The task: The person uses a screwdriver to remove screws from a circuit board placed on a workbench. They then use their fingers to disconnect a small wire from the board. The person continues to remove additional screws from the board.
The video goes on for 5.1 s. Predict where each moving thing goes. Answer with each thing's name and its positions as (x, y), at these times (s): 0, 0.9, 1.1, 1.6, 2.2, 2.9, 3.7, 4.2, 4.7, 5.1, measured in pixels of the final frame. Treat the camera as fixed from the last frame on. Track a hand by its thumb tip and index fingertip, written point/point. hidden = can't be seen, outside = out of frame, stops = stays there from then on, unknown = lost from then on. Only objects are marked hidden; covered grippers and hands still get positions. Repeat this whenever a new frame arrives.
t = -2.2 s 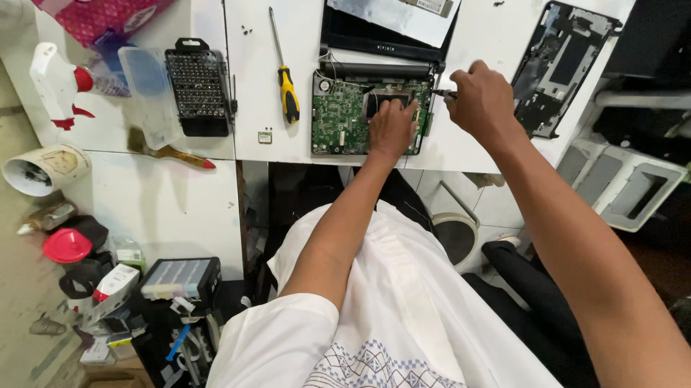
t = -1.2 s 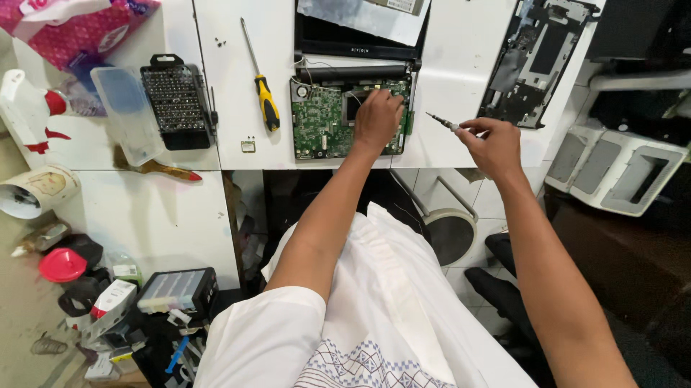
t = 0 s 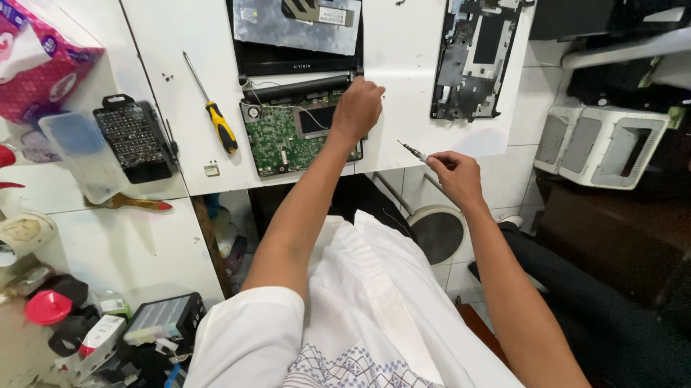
small black and silver precision screwdriver: (423, 157) (368, 145) (366, 143) (357, 150) (357, 152) (365, 149) (360, 148) (365, 151) (349, 141) (304, 125)
thin white wire: (275, 102) (275, 102) (275, 102) (276, 95) (281, 95) (273, 81) (252, 76) (250, 73) (247, 69) (245, 65)
left hand: (376, 100)/(380, 96) (287, 137)/(286, 124) (288, 129)/(268, 99) (272, 109)/(268, 99) (246, 94)/(255, 103) (248, 66)/(248, 72) (247, 38)/(207, 10) unknown
right hand: (430, 161)/(430, 158) (372, 153)/(372, 142) (372, 151)/(371, 142) (358, 156)/(360, 148) (359, 158)/(358, 149) (365, 155)/(365, 148) (363, 152)/(362, 147) (370, 155)/(368, 150) (353, 149)/(350, 140) (309, 130)/(304, 121)

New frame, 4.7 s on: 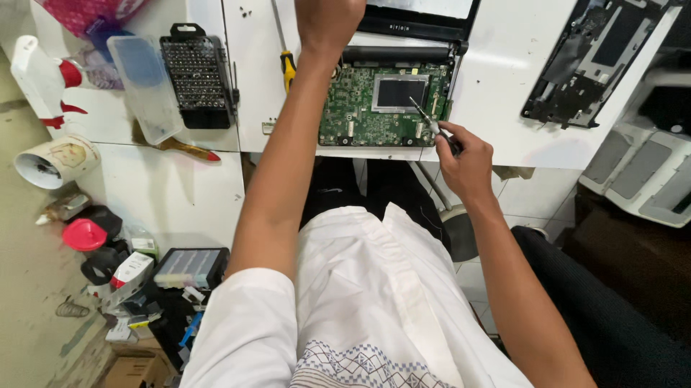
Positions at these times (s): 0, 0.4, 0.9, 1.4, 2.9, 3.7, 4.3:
small black and silver precision screwdriver: (435, 127) (390, 99) (385, 104) (383, 99) hidden hidden hidden
right hand: (439, 137)/(436, 126) (395, 107)/(391, 95) (383, 104)/(379, 93) (381, 102)/(373, 89) (362, 63)/(371, 73) (361, 56)/(370, 83) (378, 62)/(387, 82)

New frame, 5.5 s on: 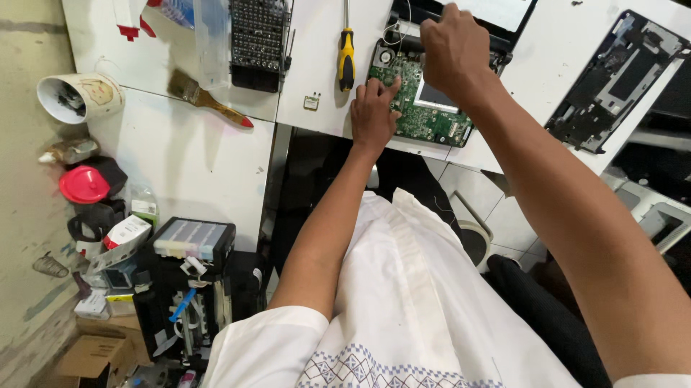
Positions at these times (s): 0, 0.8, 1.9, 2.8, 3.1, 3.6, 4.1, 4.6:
small black and silver precision screwdriver: hidden (474, 92) (508, 200) (438, 107) (406, 94) (405, 90) stops
left hand: (397, 114)/(400, 79) (414, 69)/(419, 52) (499, 98)/(502, 102) (378, 118)/(376, 92) (374, 116)/(371, 84) stops
right hand: (431, 49)/(440, 59) (470, 96)/(474, 85) (509, 204)/(513, 198) (441, 114)/(437, 100) (404, 96)/(402, 85) (412, 92)/(406, 86) (406, 96)/(402, 86) (412, 90)/(408, 86)

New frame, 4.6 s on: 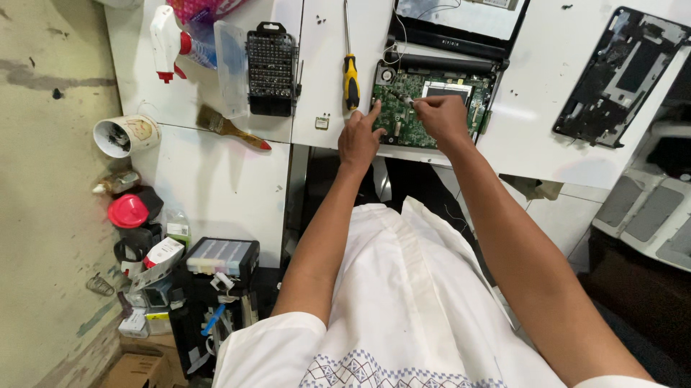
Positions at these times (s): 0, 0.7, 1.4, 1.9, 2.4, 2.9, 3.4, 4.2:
right hand: (416, 102)/(412, 100) (411, 65)/(413, 85) (407, 70)/(416, 87) (408, 65)/(406, 82) (410, 80)/(417, 87) (414, 81)/(419, 86) (406, 90)/(409, 96) (416, 74)/(425, 78)

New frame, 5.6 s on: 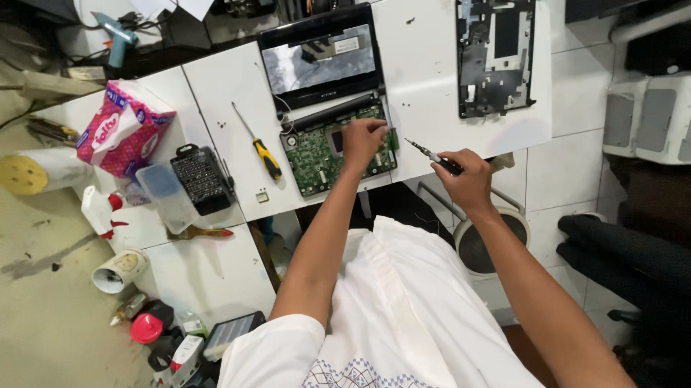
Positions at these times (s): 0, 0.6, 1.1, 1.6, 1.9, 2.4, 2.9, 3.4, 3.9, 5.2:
small black and silver precision screwdriver: (434, 157) (458, 168) (420, 166) (391, 191) (356, 207) (353, 198) (349, 198) (363, 196) (373, 195) (355, 195)
left hand: (386, 126)/(384, 121) (402, 117)/(405, 99) (352, 172)/(348, 159) (316, 205)/(322, 187) (304, 213)/(308, 194) (310, 209)/(315, 189) (315, 212)/(317, 190) (313, 220)/(307, 195) stops
right hand: (433, 162)/(438, 156) (456, 171)/(461, 165) (423, 174)/(423, 164) (395, 199)/(393, 188) (363, 214)/(358, 203) (360, 206)/(356, 196) (357, 204)/(352, 195) (371, 204)/(367, 194) (379, 201)/(376, 192) (364, 199)/(359, 192)

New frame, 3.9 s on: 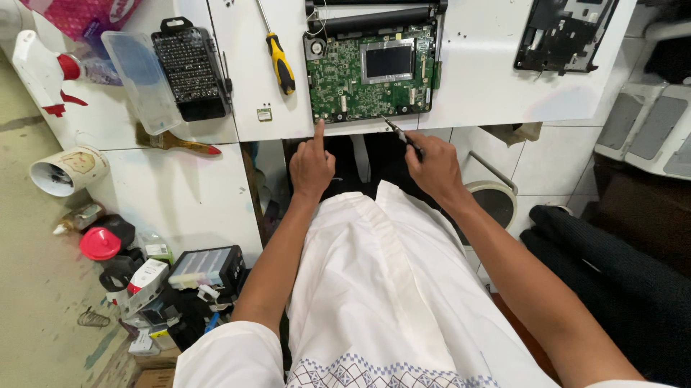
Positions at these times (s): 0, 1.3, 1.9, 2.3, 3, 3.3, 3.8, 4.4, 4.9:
small black and silver precision screwdriver: (403, 136) (383, 132) (369, 128) hidden hidden hidden hidden hidden hidden
left hand: (325, 153)/(321, 119) (326, 153)/(320, 118) (326, 154)/(320, 117) (327, 151)/(321, 118) (345, 117)/(351, 100) (348, 122)/(352, 101) stops
right hand: (409, 145)/(407, 134) (392, 139)/(388, 129) (380, 136)/(376, 128) (354, 129)/(358, 128) (361, 122)/(357, 110) (359, 129)/(366, 130) (369, 118)/(387, 130) (360, 122)/(377, 122) (363, 120)/(385, 127)

